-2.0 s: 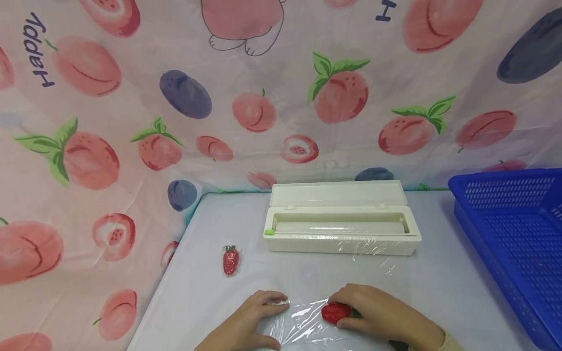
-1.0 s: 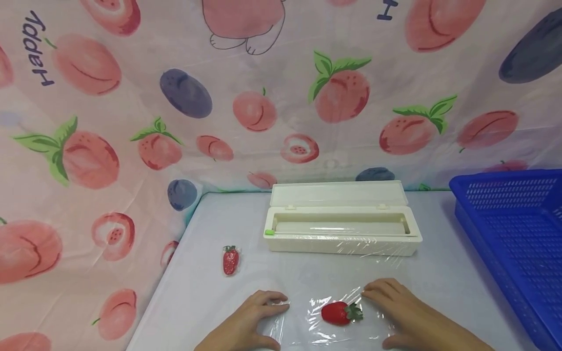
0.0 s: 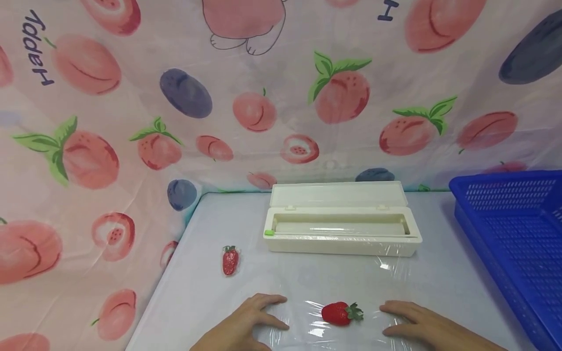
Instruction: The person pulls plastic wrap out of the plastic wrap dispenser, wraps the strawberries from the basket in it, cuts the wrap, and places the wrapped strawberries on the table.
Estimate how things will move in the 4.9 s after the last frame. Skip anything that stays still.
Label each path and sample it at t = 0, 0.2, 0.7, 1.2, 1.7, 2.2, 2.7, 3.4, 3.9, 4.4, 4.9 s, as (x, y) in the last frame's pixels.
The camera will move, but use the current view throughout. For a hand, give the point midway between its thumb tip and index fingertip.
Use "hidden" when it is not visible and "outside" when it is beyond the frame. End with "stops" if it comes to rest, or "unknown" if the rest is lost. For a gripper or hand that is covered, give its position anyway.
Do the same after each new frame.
red strawberry with green leaves: (339, 313) (339, 313) (339, 313) (339, 313) (339, 313) (338, 306) (337, 300) (336, 293) (337, 290) stops
clear plastic wrap sheet: (336, 297) (336, 298) (337, 297) (337, 297) (337, 295) (337, 287) (336, 283) (336, 281) stops
left hand: (287, 338) (283, 343) (280, 344) (281, 339) (279, 331) (279, 316) (276, 298) (279, 280) (281, 279) (278, 277) (277, 276)
right hand: (392, 348) outside outside outside (398, 348) (388, 330) (396, 299) (391, 281) stops

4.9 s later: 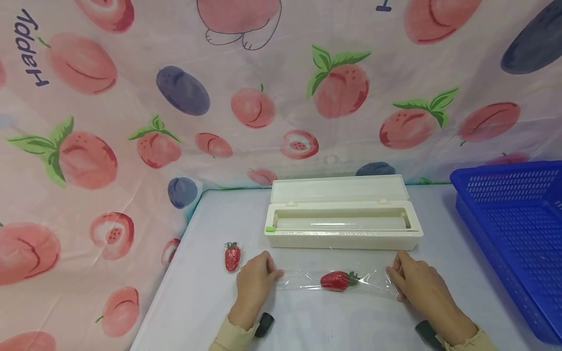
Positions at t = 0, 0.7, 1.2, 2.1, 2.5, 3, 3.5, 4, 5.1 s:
red strawberry with green leaves: (337, 281) (337, 279) (339, 281) (337, 272) (336, 272) (336, 270) (336, 263) (334, 259) (333, 254)
clear plastic wrap sheet: (337, 272) (337, 271) (337, 271) (338, 266) (338, 266) (338, 264) (339, 258) (339, 256) (338, 253)
left hand: (279, 272) (286, 274) (286, 281) (299, 284) (297, 281) (293, 273) (291, 261) (284, 255) (280, 248)
right hand: (392, 271) (394, 271) (388, 274) (380, 274) (388, 277) (390, 269) (393, 263) (395, 254) (395, 248)

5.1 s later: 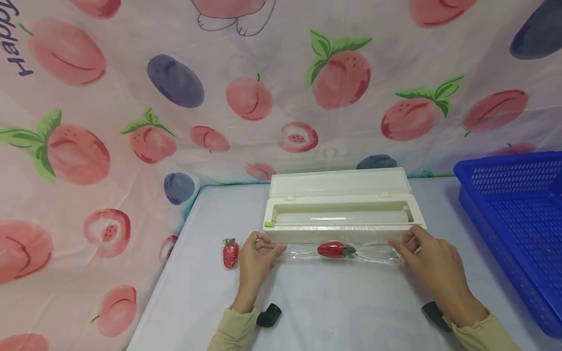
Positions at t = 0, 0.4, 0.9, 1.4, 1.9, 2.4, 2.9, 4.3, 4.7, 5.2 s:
clear plastic wrap sheet: (339, 249) (339, 248) (340, 248) (340, 249) (339, 250) (339, 248) (339, 247) (357, 245) stops
left hand: (279, 245) (279, 244) (281, 245) (284, 247) (282, 249) (282, 249) (281, 248) (279, 219) stops
right hand: (397, 243) (398, 242) (401, 240) (399, 238) (401, 242) (400, 241) (401, 240) (307, 227) (286, 227) (273, 225)

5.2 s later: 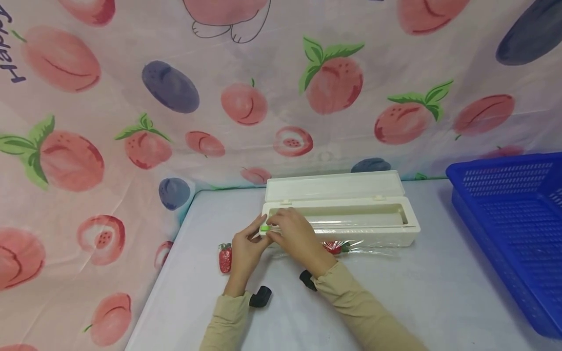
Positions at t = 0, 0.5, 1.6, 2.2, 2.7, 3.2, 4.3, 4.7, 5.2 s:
green slide cutter of the dispenser: (265, 228) (264, 229) (274, 228) (302, 227) (324, 226) (339, 226) (376, 226) (397, 225) (408, 225)
right hand: (269, 229) (266, 228) (277, 228) (303, 229) (324, 228) (340, 228) (379, 227) (399, 225) (411, 226)

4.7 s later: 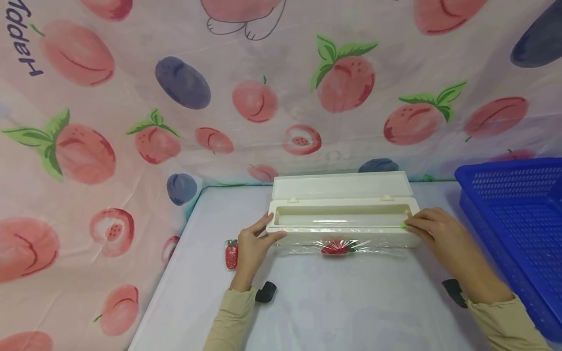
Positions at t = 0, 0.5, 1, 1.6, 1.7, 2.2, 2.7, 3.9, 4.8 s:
red strawberry with green leaves: (336, 249) (336, 249) (336, 249) (336, 249) (336, 249) (328, 250) (327, 250) (339, 264) (338, 278)
clear plastic wrap sheet: (340, 247) (340, 247) (340, 247) (340, 247) (340, 247) (319, 247) (318, 248) (336, 258) (331, 269)
green slide cutter of the dispenser: (405, 225) (417, 226) stops
left hand: (280, 222) (279, 223) (279, 222) (279, 222) (279, 223) (280, 222) (280, 223) (283, 230) (311, 252)
right hand: (407, 226) (419, 227) (416, 223) (355, 242) (346, 247) (333, 249) (335, 246) (342, 264) (339, 279)

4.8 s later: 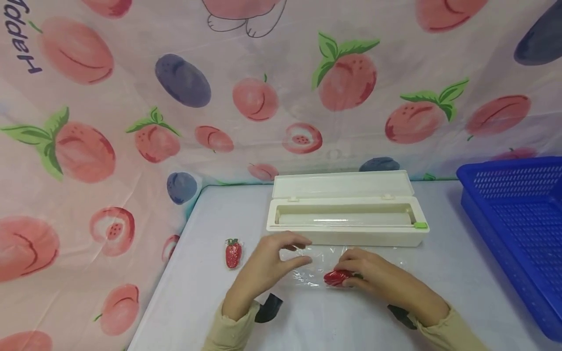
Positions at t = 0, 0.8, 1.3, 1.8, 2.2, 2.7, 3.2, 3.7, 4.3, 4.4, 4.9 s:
red strawberry with green leaves: (339, 278) (338, 278) (337, 279) (340, 277) (337, 276) (340, 276) (340, 280) (336, 282) (337, 267) (338, 265) (337, 249)
clear plastic wrap sheet: (332, 268) (338, 275) (338, 276) (340, 277) (338, 276) (340, 276) (340, 280) (336, 283) (335, 273) (336, 271) (336, 258)
left hand: (311, 252) (339, 284) (337, 281) (334, 277) (341, 275) (339, 273) (338, 274) (337, 281) (337, 268) (338, 265) (338, 249)
right hand: (340, 278) (336, 275) (339, 275) (341, 280) (339, 279) (341, 278) (343, 280) (341, 278) (343, 248) (345, 246) (340, 254)

